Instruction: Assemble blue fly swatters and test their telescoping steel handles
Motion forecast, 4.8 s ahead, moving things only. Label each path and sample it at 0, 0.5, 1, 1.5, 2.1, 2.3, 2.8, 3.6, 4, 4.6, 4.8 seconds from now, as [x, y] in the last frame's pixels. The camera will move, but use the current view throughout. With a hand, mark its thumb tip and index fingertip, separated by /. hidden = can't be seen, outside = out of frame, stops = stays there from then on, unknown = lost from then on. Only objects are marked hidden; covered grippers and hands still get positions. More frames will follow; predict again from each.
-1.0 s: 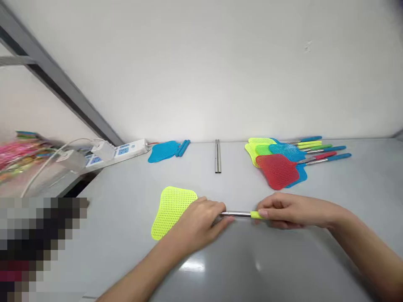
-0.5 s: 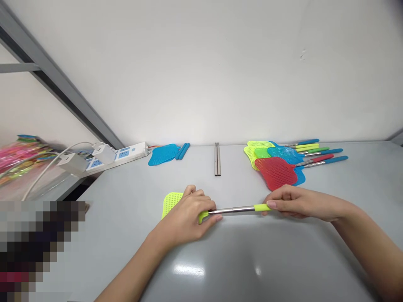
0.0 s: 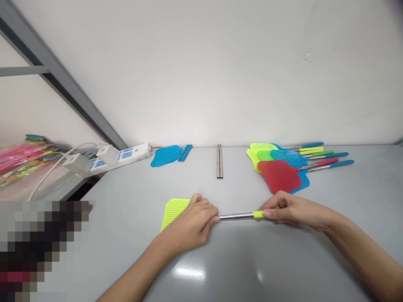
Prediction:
neon yellow fly swatter: [217, 217] [219, 219] [221, 219] [220, 220] [219, 218] [220, 219] [222, 219] [234, 197] [235, 201] stops
left hand: [216, 217]/[209, 228] [219, 218]/[210, 230] [224, 217]/[212, 229] [223, 219]/[214, 231] [222, 217]/[214, 230] [223, 218]/[214, 232] [226, 217]/[216, 230] [199, 182]/[194, 180] [199, 187]/[192, 184] stops
right hand: [263, 217]/[276, 231] [257, 219]/[262, 233] [260, 209]/[264, 223] [262, 215]/[275, 226] [254, 214]/[250, 222] [252, 215]/[245, 217] [257, 211]/[269, 228] [268, 200]/[271, 210] [263, 205]/[270, 215] [261, 207]/[264, 216] [261, 206]/[263, 215]

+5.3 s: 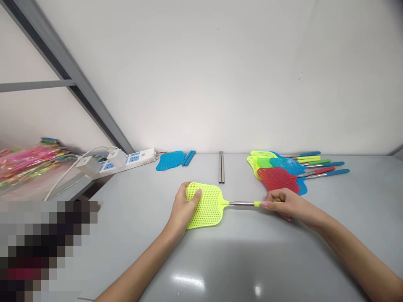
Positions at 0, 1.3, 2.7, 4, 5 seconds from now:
neon yellow fly swatter: [236, 203] [238, 200] [216, 201] [215, 198] [223, 188]
left hand: [203, 188]/[197, 186] [203, 185]/[203, 187] [216, 192]/[210, 211] [215, 188]/[206, 210] [209, 187]/[217, 185]
right hand: [261, 205]/[271, 212] [268, 180]/[263, 190] [254, 206]/[249, 222] [249, 203]/[259, 216] [264, 184]/[256, 187]

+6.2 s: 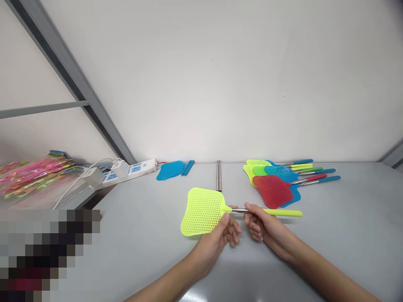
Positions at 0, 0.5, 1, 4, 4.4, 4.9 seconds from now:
neon yellow fly swatter: [237, 211] [238, 210] [244, 199] [295, 186] [295, 191] [297, 189]
left hand: [228, 213]/[238, 220] [230, 211]/[241, 217] [220, 209]/[226, 217] [221, 221]/[238, 231] [177, 180]/[179, 173] [175, 182]/[175, 175]
right hand: [246, 203]/[248, 223] [248, 202]/[250, 224] [256, 195]/[252, 197] [300, 183]/[301, 184] [300, 181]/[308, 185] [299, 179]/[305, 184]

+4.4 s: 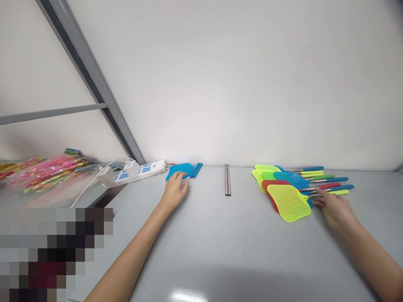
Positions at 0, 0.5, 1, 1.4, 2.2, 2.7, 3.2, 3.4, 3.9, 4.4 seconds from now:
blue mesh swatter head: [180, 171] [182, 170] [181, 172] [182, 174] [182, 173] [182, 170] [210, 176] [216, 181] [222, 185] [219, 184]
telescoping steel rod: [229, 180] [229, 180] [229, 180] [229, 180] [230, 179] [237, 186] [259, 220] [276, 236] [298, 237] [288, 242]
left hand: [188, 181]/[189, 175] [185, 183]/[185, 177] [185, 183]/[181, 177] [185, 184]/[181, 179] [186, 184]/[184, 180] [186, 178]/[187, 174] [201, 193]/[206, 188] [207, 199]/[213, 193] [214, 206]/[220, 200] [213, 205]/[220, 199]

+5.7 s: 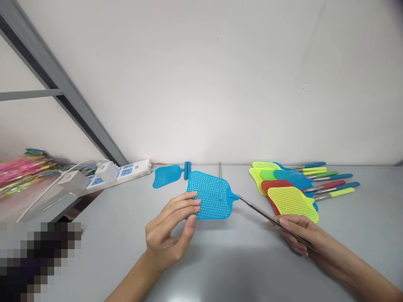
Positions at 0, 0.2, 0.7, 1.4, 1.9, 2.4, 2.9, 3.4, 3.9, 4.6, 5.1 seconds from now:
blue mesh swatter head: [209, 195] [208, 195] [208, 196] [208, 203] [205, 206] [205, 211] [203, 233] [206, 239] [211, 243] [214, 250] [212, 242]
telescoping steel rod: [276, 223] [277, 222] [277, 221] [281, 233] [279, 234] [274, 231] [276, 239] [278, 242] [280, 244] [285, 247] [281, 243]
left hand: [192, 217]/[203, 213] [191, 215]/[203, 212] [190, 215]/[203, 211] [189, 215]/[199, 204] [190, 200]/[189, 181] [200, 199]/[204, 200] [205, 204]/[209, 202] [208, 209]/[213, 209] [212, 216]/[216, 216] [215, 217]/[218, 217] [211, 212]/[208, 210]
right hand: [279, 220]/[278, 234] [279, 218]/[276, 231] [279, 217]/[299, 243] [282, 229]/[310, 254] [282, 233]/[289, 253] [281, 237]/[266, 229] [282, 244]/[269, 240] [281, 241]/[273, 247] [281, 241]/[277, 252] [286, 245]/[285, 259] [283, 242]/[282, 255]

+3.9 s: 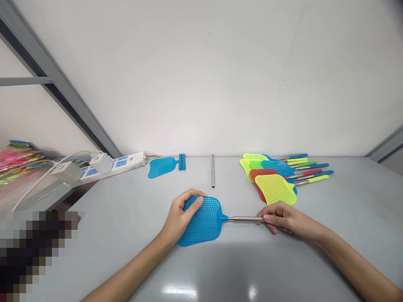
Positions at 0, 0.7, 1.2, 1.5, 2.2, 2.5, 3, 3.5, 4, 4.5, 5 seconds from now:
left hand: [203, 198]/[207, 198] [205, 198]/[208, 199] [202, 195]/[200, 194] [201, 194]/[200, 197] [201, 194]/[201, 196] [201, 193]/[200, 195] [201, 194]/[198, 195] [200, 193]/[198, 193] [198, 191]/[200, 187] [199, 190]/[201, 190] [202, 194]/[201, 196]

